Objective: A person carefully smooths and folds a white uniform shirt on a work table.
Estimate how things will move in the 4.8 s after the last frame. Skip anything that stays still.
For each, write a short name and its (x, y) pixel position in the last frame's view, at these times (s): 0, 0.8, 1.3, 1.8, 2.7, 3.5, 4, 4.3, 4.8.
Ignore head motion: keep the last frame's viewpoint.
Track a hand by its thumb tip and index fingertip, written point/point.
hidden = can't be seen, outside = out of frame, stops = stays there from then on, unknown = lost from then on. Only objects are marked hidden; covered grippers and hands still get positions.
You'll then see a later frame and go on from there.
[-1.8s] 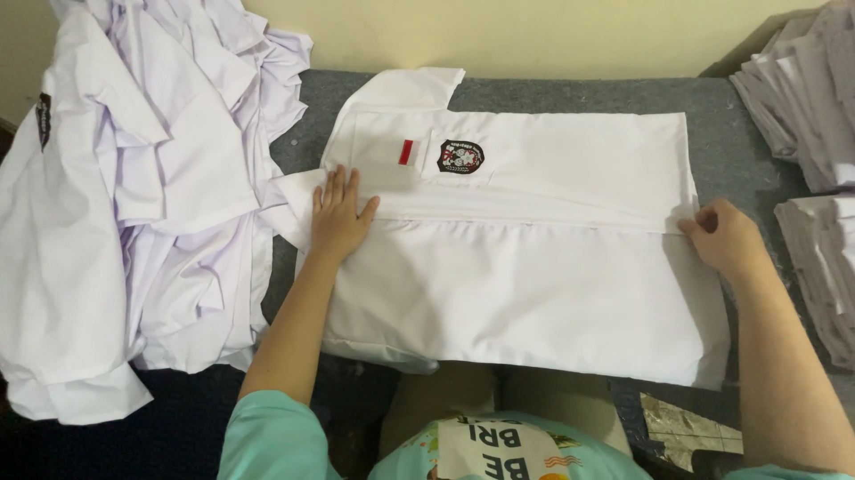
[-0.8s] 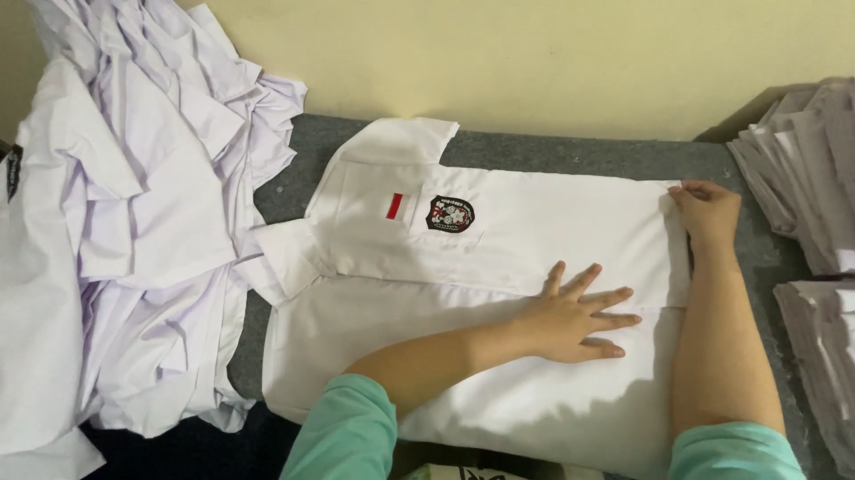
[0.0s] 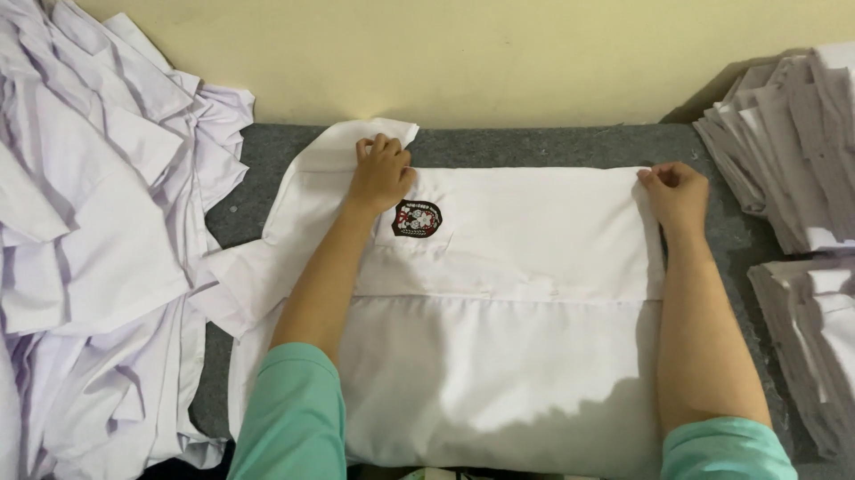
left hand: (408, 167)/(401, 171) (362, 227)/(362, 202) (297, 288)/(284, 263) (274, 320)/(277, 288) (281, 258)/(301, 251) (303, 278)/(306, 268) (306, 282)/(304, 270) (308, 281)/(305, 269) (308, 288)/(306, 276)
right hand: (644, 173)/(648, 178) (646, 175)/(659, 170) (441, 267)/(454, 233) (398, 290)/(403, 273) (318, 296)/(318, 287) (320, 288)/(318, 283) stops

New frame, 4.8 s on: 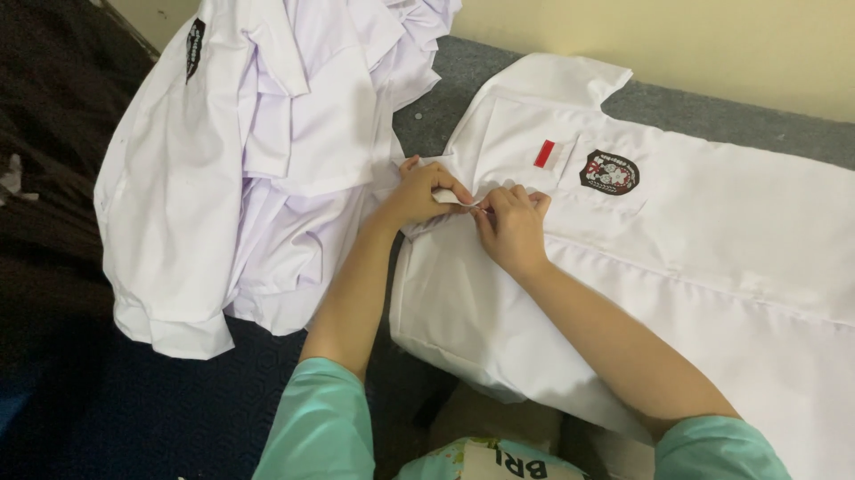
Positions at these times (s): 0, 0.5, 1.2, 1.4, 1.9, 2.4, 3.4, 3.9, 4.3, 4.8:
left hand: (471, 213)/(470, 201) (471, 218)/(468, 205) (468, 218)/(465, 208) (468, 218)/(466, 209) (464, 211)/(465, 200) (466, 218)/(465, 210) (413, 170)/(413, 168) (419, 170)/(406, 180) stops
right hand: (477, 212)/(483, 212) (479, 214)/(483, 212) (479, 211)/(477, 210) (477, 210)/(476, 210) (476, 210)/(476, 208) (478, 210)/(474, 211) (492, 205)/(494, 199) (488, 214)/(484, 205) (488, 222)/(493, 213) (537, 239)/(547, 198)

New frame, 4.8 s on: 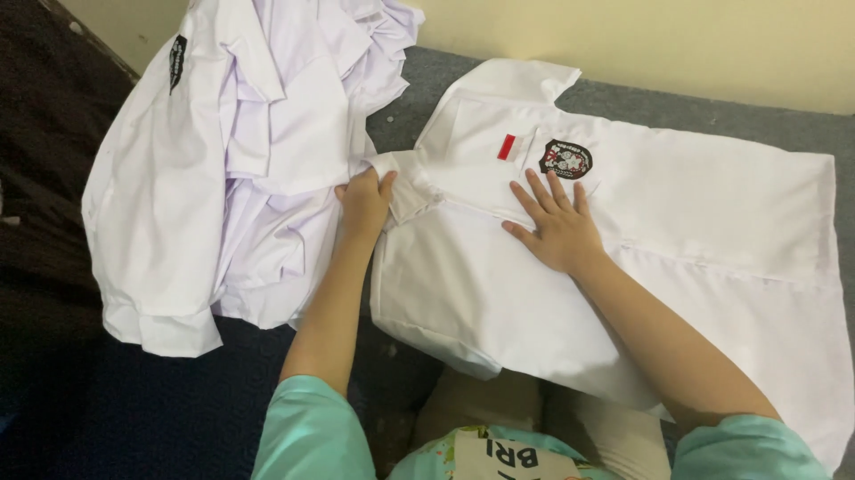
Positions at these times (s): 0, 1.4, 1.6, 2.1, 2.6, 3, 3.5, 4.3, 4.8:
left hand: (393, 172)/(381, 184) (438, 202)/(447, 186) (442, 206)/(445, 181) (437, 214)/(446, 191) (413, 217)/(442, 198) (454, 220)/(452, 203) (495, 205)/(499, 199) stops
right hand: (506, 224)/(514, 188) (543, 236)/(544, 199) (591, 234)/(582, 216) (743, 284)/(742, 264) (786, 292)/(793, 269) (765, 279)/(760, 247) (499, 229)/(495, 222) (497, 226)/(493, 221) (497, 222)/(498, 222)

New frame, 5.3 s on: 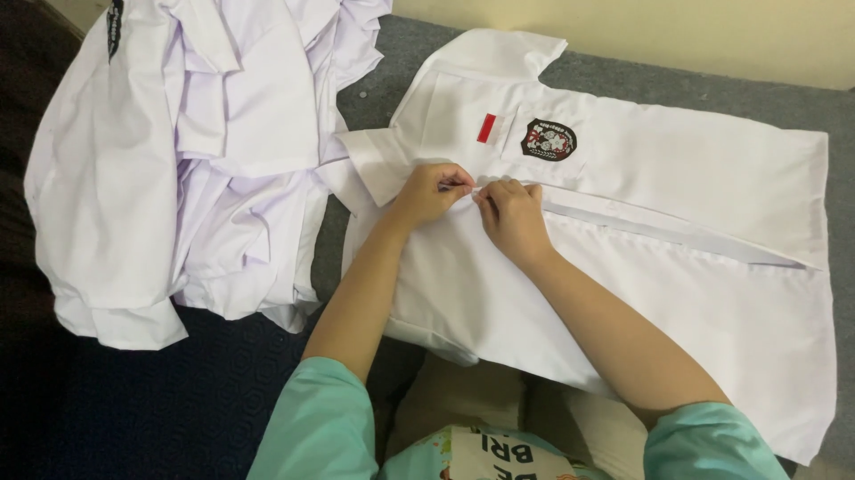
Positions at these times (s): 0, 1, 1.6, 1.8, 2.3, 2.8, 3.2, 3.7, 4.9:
left hand: (471, 190)/(475, 183) (472, 204)/(470, 197) (437, 164)/(420, 148) (455, 183)/(421, 137) (440, 189)/(422, 145) (432, 175)/(417, 144) (539, 216)/(548, 206) (543, 204)/(540, 197) (533, 204)/(538, 199)
right hand: (478, 199)/(482, 202) (482, 198)/(483, 196) (547, 223)/(562, 193) (673, 250)/(680, 215) (784, 283)/(772, 256) (795, 285)/(793, 260) (584, 264)/(580, 254) (543, 222)/(548, 217) (541, 228)/(547, 221)

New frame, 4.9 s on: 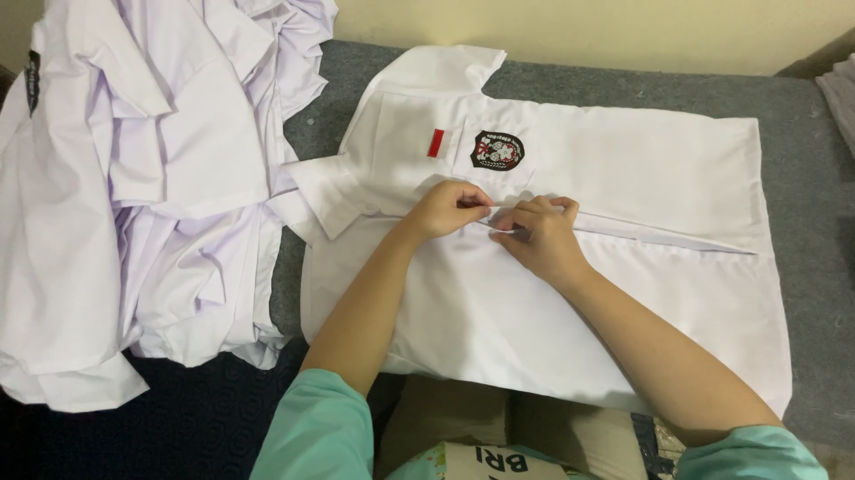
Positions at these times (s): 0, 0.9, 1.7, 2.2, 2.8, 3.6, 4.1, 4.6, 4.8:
left hand: (488, 215)/(493, 209) (490, 235)/(489, 224) (490, 233)/(488, 224) (495, 213)/(498, 204) (497, 216)/(500, 207) (495, 230)/(488, 224) (495, 219)/(498, 206) (495, 212)/(475, 167) (465, 190)/(445, 156)
right hand: (496, 238)/(501, 230) (502, 235)/(503, 227) (501, 232)/(498, 226) (503, 226)/(504, 225) (504, 223)/(509, 225) (503, 221)/(504, 216) (553, 242)/(541, 227) (742, 264)/(741, 243) (760, 256)/(758, 249)

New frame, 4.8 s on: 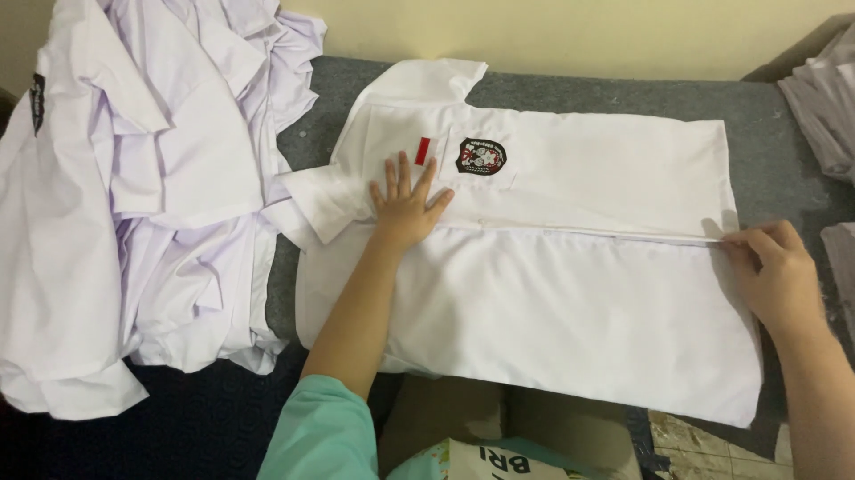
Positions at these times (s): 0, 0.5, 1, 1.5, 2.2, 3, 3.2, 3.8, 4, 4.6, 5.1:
left hand: (451, 191)/(431, 159) (444, 182)/(417, 150) (544, 228)/(548, 224) (538, 218)/(543, 213) (538, 219)/(545, 213) (539, 235)/(538, 229) (540, 235)/(538, 229) (539, 231)/(539, 227) (539, 233)/(539, 227) (544, 218)/(549, 215) (544, 223)/(548, 218)
right hand: (733, 246)/(730, 239) (744, 253)/(738, 238) (559, 247)/(554, 239) (546, 238)/(545, 231) (545, 246)/(549, 233) (549, 237)/(550, 227) (550, 237)/(553, 228) (547, 237)/(555, 230) (549, 235)/(555, 235) stops

